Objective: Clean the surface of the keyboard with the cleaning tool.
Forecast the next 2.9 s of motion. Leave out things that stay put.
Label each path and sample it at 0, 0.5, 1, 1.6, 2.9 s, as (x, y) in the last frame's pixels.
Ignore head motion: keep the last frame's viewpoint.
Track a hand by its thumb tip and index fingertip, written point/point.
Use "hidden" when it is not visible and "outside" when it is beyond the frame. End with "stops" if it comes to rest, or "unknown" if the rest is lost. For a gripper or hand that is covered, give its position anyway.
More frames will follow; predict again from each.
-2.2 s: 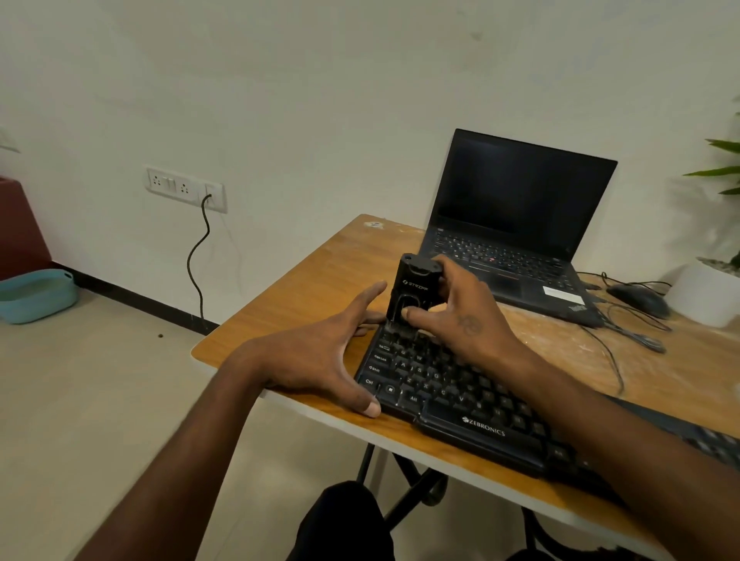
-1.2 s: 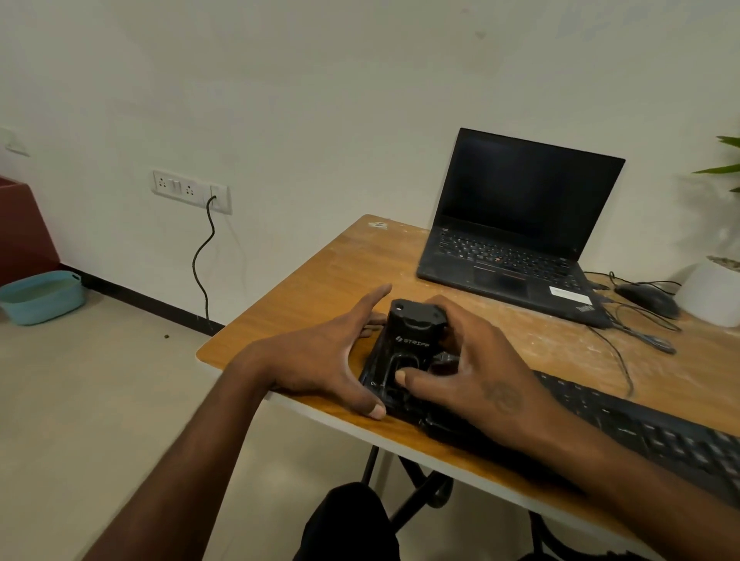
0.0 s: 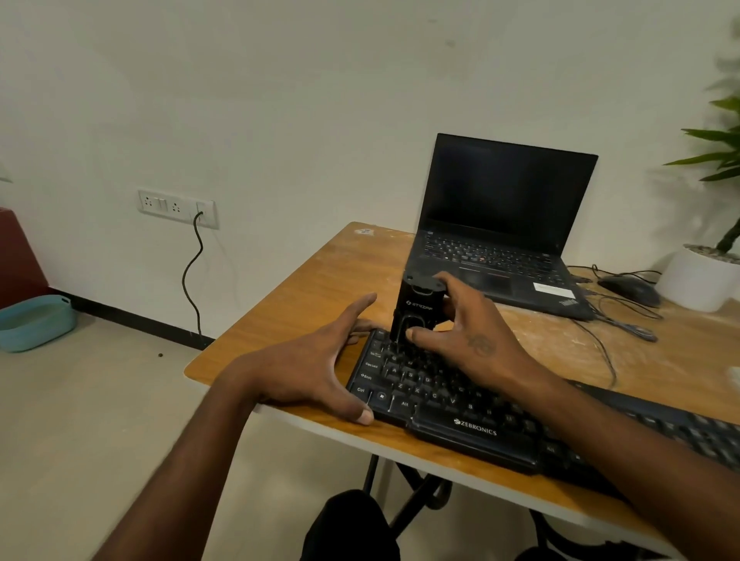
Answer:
black keyboard cleaning brush: (417, 312) (414, 299) (406, 336) (390, 358) (457, 310)
left hand: (363, 415)/(374, 294) (363, 412)/(376, 291) (366, 415)/(381, 293) (369, 417)/(381, 292) (449, 309)/(462, 310)
right hand: (406, 330)/(412, 288) (403, 319)/(409, 278) (398, 353)/(402, 306) (381, 377)/(389, 331) (449, 321)/(467, 289)

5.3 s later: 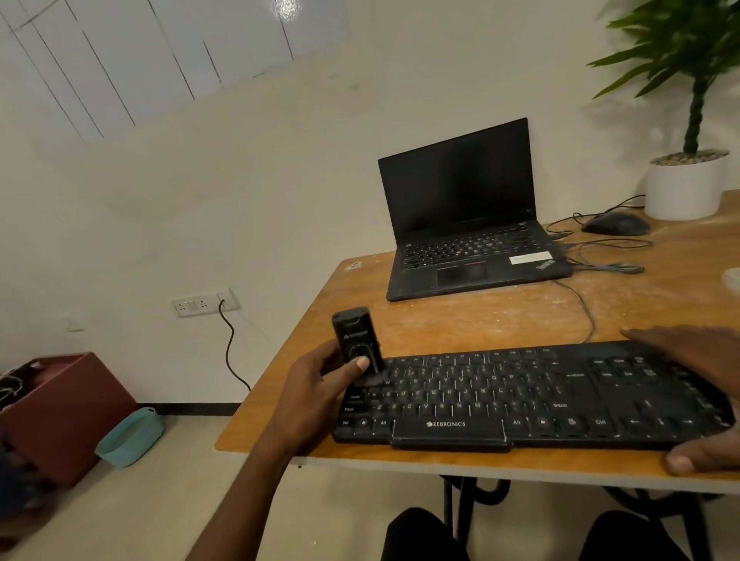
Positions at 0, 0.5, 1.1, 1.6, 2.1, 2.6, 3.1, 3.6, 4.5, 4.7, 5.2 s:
black keyboard cleaning brush: hidden hidden hidden (379, 334) (360, 379) (385, 320) (352, 383) (387, 321) (396, 321) (387, 359) (408, 319)

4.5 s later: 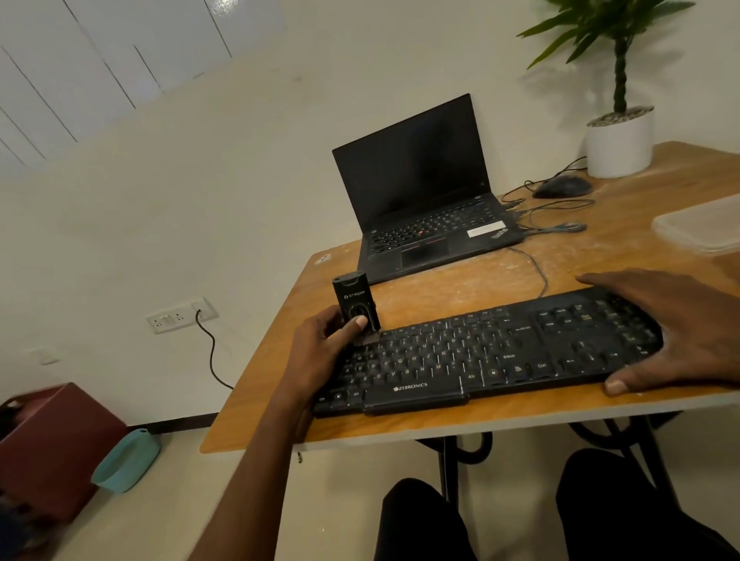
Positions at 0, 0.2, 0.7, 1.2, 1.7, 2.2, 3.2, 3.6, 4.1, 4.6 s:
black keyboard cleaning brush: (357, 305) (350, 342) (369, 301) (356, 362) (378, 301) (366, 352) (384, 320) (391, 309) (393, 311) (394, 325)
left hand: (361, 319)/(362, 318) (357, 358)/(360, 348) (371, 314)/(372, 312) (361, 387)/(366, 371) (384, 312)/(377, 295) (380, 370)/(373, 345) (390, 338)/(386, 317) (399, 323)/(394, 309) (401, 328)/(395, 310) (400, 344)/(397, 324)

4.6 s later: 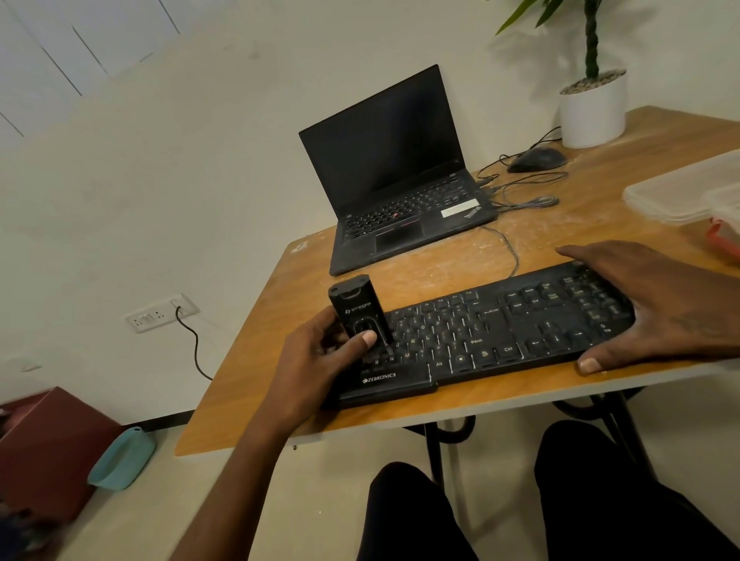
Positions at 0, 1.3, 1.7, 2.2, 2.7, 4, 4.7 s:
black keyboard cleaning brush: (361, 316) (328, 319) (336, 320) (334, 302) (313, 354) (326, 297) (309, 333)
left hand: (366, 336)/(364, 314) (334, 336)/(332, 319) (342, 338)/(343, 321) (338, 315)/(336, 302) (317, 375)/(323, 347) (331, 310)/(328, 297) (315, 350)/(316, 333)
right hand: (580, 367)/(550, 238) (575, 367)/(542, 246) (573, 369)/(543, 245) (573, 366)/(541, 248) stops

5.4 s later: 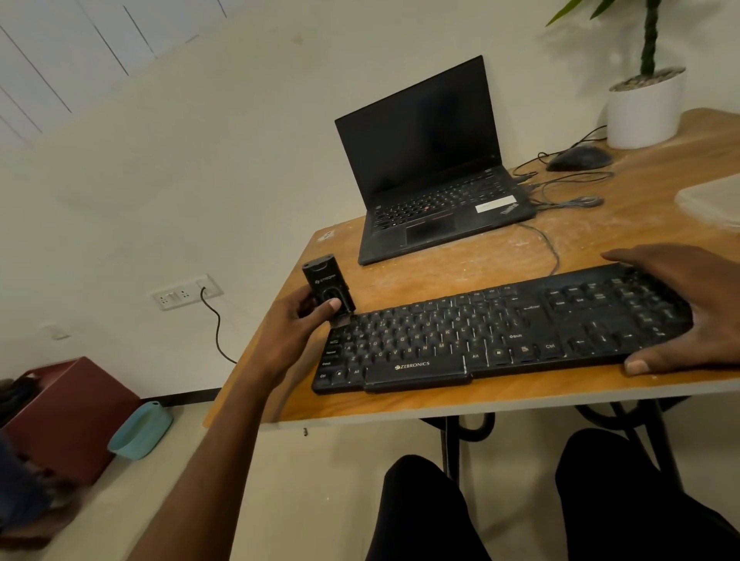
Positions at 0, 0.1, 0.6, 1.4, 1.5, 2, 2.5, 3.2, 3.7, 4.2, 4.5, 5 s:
black keyboard cleaning brush: (330, 289) (354, 283) (325, 298) (338, 316) (358, 314) (319, 333) (341, 339) (362, 322) (396, 311) (415, 297) (377, 302) (397, 318)
left hand: (332, 302)/(334, 287) (359, 295)/(359, 285) (329, 311)/(332, 295) (341, 332)/(345, 315) (361, 333)/(364, 316) (320, 353)/(325, 330) (343, 359)/(349, 333) (368, 341)/(368, 320) (402, 332)/(402, 310) (418, 316)/(417, 295) (383, 319)/(381, 305) (406, 339)/(403, 318)

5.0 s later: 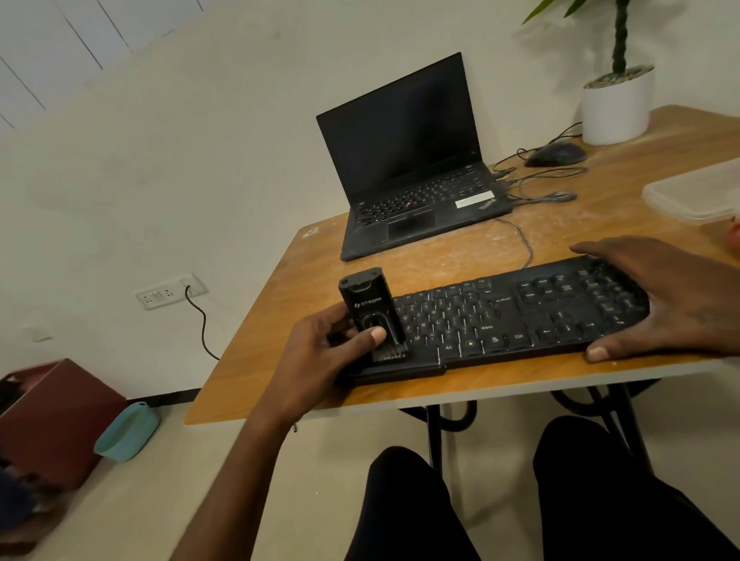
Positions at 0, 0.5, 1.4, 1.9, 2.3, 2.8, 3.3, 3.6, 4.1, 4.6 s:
black keyboard cleaning brush: (372, 312) (373, 265) (369, 280) (390, 271) (391, 286) (402, 265) (403, 310) (414, 278) (415, 287) (426, 262)
left hand: (380, 332)/(379, 312) (378, 279)/(376, 267) (373, 294)/(374, 284) (396, 285)/(393, 273) (399, 305)/(398, 289) (406, 278)/(403, 265) (412, 330)/(407, 305) (420, 293)/(413, 275) (422, 306)/(416, 283) (431, 278)/(422, 255)

